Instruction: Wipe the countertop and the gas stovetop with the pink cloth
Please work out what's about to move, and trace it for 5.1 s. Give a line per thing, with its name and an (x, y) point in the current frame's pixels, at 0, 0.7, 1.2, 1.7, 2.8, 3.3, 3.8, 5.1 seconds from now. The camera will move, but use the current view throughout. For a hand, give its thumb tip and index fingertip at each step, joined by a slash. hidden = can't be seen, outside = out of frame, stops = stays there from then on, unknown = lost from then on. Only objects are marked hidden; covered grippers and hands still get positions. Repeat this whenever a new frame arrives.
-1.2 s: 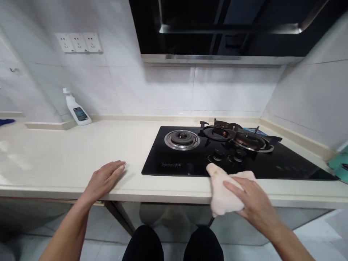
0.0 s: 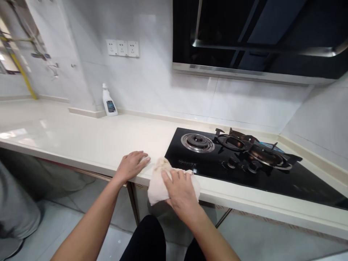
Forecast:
pink cloth: (170, 182) (205, 159) (161, 171) (176, 176) (120, 162) (146, 167) (145, 157) (146, 157)
left hand: (148, 159)/(148, 156) (149, 160)/(148, 157) (147, 157)/(147, 155) (188, 180)/(184, 162) (119, 157)/(121, 153) (154, 165)/(151, 156) (156, 153)/(151, 149) (151, 151)/(151, 149)
right hand: (168, 196)/(163, 172) (196, 162)/(202, 152) (156, 184)/(156, 174) (210, 171)/(209, 164) (212, 180)/(210, 169) (215, 183)/(210, 175) (211, 180)/(209, 169) (210, 178)/(209, 167)

